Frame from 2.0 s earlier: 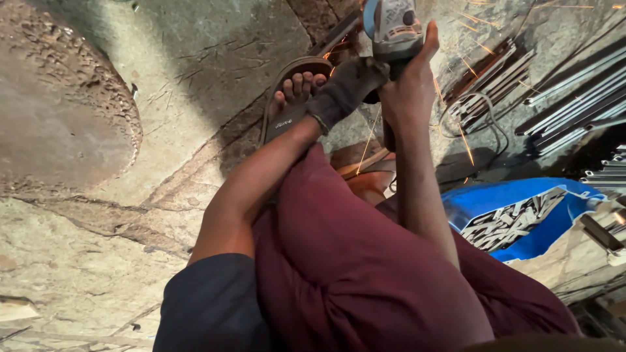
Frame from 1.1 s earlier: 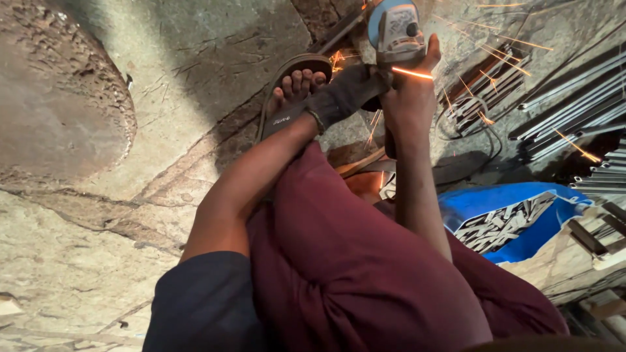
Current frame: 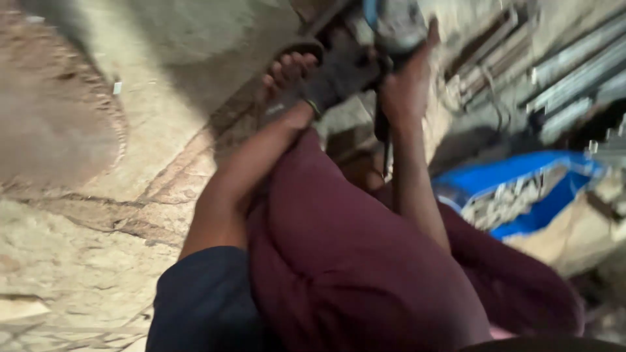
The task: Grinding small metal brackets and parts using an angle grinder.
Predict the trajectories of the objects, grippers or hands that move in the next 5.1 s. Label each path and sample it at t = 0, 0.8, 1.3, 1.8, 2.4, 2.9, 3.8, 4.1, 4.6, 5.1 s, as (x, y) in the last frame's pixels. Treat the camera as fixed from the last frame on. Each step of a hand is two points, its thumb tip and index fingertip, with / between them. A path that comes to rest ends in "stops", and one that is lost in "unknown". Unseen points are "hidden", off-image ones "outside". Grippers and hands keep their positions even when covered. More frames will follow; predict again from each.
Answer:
angle grinder with blue disc: (397, 51) (390, 67) (399, 56) (409, 66) (402, 68) (400, 64) (397, 54) (401, 62) (396, 60) (378, 52)
left hand: (380, 62)/(375, 68) (378, 68)/(378, 69) (383, 66)/(383, 68) (388, 74)/(385, 79) (383, 75)/(382, 81) (384, 76)/(382, 81) (380, 70)/(378, 74) (383, 73)/(377, 82) (375, 71)/(374, 78) (358, 67)/(363, 70)
right hand: (376, 55)/(437, 24) (395, 75)/(408, 56) (389, 60)/(448, 25) (394, 71)/(455, 38) (380, 68)/(445, 43) (375, 67)/(439, 36) (374, 60)/(441, 27) (374, 65)/(438, 34) (376, 64)/(441, 37) (371, 63)/(433, 31)

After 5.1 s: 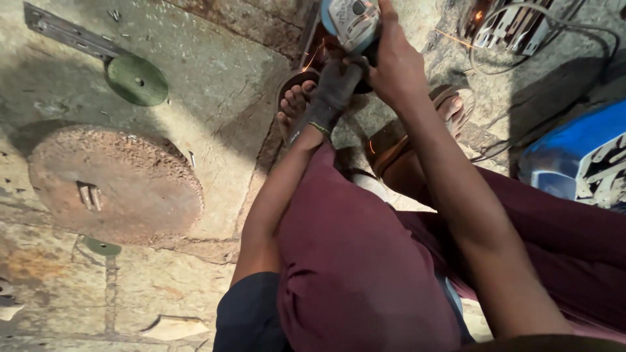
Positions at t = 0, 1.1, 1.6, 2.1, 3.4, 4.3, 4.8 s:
angle grinder with blue disc: (364, 45) (359, 39) (407, 28) (395, 22) outside outside (358, 5)
slotted metal bracket: (312, 39) (312, 39) (312, 39) (316, 8) (307, 30) (310, 36) (309, 37)
left hand: (360, 67)/(368, 65) (351, 62)/(357, 58) (326, 75)/(338, 59) (314, 31)/(289, 20) (282, 28)/(301, 36) (286, 29)/(311, 54) (287, 32)/(308, 50)
right hand: (358, 59)/outside (362, 55)/outside (388, 26)/outside (403, 1)/(400, 6) (367, 11)/outside (349, 30)/outside (348, 30)/outside

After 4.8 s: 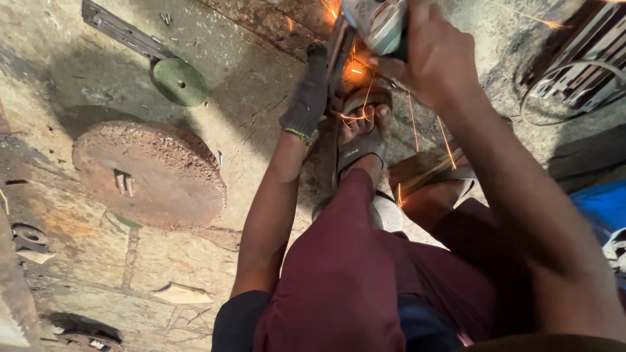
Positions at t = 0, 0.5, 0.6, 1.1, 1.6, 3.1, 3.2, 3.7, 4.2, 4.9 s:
angle grinder with blue disc: (391, 41) (394, 41) (399, 40) (450, 34) (428, 44) (437, 43) (432, 38) (434, 34) (432, 39) (416, 44)
slotted metal bracket: (337, 54) (341, 58) (342, 45) (341, 21) (339, 23) (342, 5) (341, 11) (341, 20) (338, 17) (337, 6)
left hand: (314, 48)/(336, 63) (315, 42)/(340, 69) (315, 45)/(336, 65) (337, 54)/(311, 49) (325, 60)/(314, 58) (332, 55)/(321, 50) (333, 58)/(323, 50) (331, 60)/(319, 59) (329, 64)/(319, 61) (333, 59)/(323, 47)
right hand: (376, 63)/outside (381, 62)/(422, 0) (384, 61)/(423, 3) (423, 40)/outside (402, 54)/outside (431, 24)/(436, 7) (429, 17)/(430, 6) (430, 12)/(432, 7) (432, 17)/(426, 12) (395, 63)/outside

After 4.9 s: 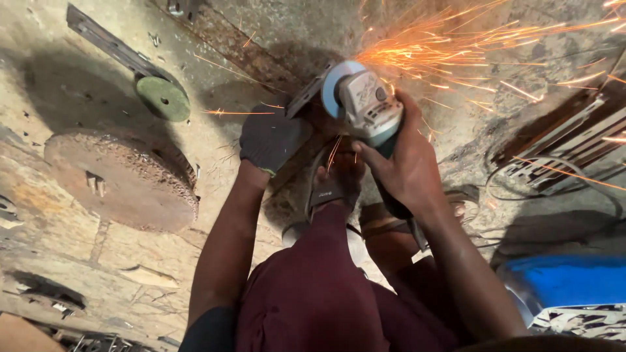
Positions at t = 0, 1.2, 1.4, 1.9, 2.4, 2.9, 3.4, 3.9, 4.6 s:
angle grinder with blue disc: (381, 133) (396, 127) (397, 122) (403, 133) (389, 132) (380, 136) (398, 138) (376, 139) (371, 129)
slotted metal bracket: (306, 95) (304, 96) (302, 94) (306, 93) (304, 91) (305, 88) (293, 87) (290, 89) (291, 95)
left hand: (305, 121)/(298, 102) (296, 105)/(289, 109) (298, 104)/(289, 109) (301, 113)/(294, 104) (301, 118)/(293, 104) (305, 115)/(296, 103) (281, 103)/(276, 99) (289, 112)/(283, 97) (289, 114)/(287, 95)
right hand: (359, 146)/(406, 86) (395, 114)/(396, 90) (398, 107)/(398, 86) (402, 123)/(417, 96) (371, 144)/(403, 93) (365, 150)/(397, 95) (396, 152)/(407, 98) (352, 153)/(402, 86) (344, 144)/(390, 85)

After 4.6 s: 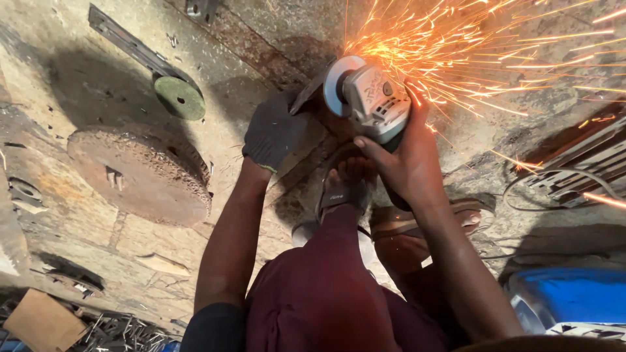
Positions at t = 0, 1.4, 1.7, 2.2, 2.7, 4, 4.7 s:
angle grinder with blue disc: (387, 129) (391, 137) (393, 126) (403, 108) (405, 122) (396, 117) (404, 122)
right hand: (359, 143)/(409, 86) (378, 136)/(397, 101) (384, 118)/(404, 85) (392, 97)/(402, 82) (400, 108)/(408, 88) (387, 111)/(407, 83) (392, 114)/(404, 95)

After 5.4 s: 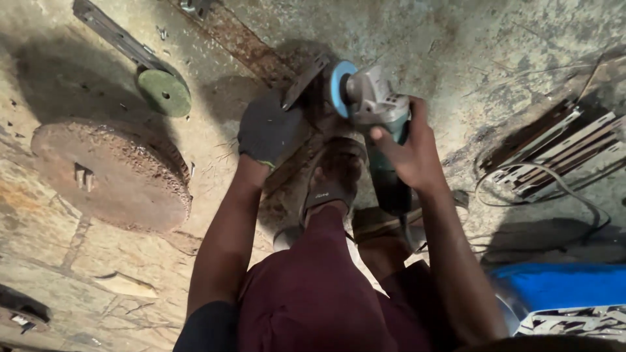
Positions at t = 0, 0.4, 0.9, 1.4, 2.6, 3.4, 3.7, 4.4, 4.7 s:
angle grinder with blue disc: (384, 129) (404, 130) (362, 115) (363, 109) (368, 104) (425, 144) (513, 252) (435, 231) (435, 232)
slotted metal bracket: (303, 84) (307, 102) (303, 108) (312, 101) (317, 107) (316, 107) (339, 158) (358, 170) (359, 175)
left hand: (299, 109)/(287, 101) (298, 111)/(301, 106) (297, 116)/(296, 119) (297, 108)/(304, 98) (300, 99)/(312, 120) (315, 108)/(311, 117) (334, 177)/(342, 162) (357, 192)/(353, 158) (361, 196)/(354, 164)
right hand: (373, 135)/(401, 99) (399, 136)/(419, 94) (351, 131)/(389, 72) (348, 131)/(388, 88) (389, 102)/(376, 68) (407, 163)/(446, 116) (473, 256)/(528, 215) (409, 242)/(463, 206) (410, 245)/(459, 204)

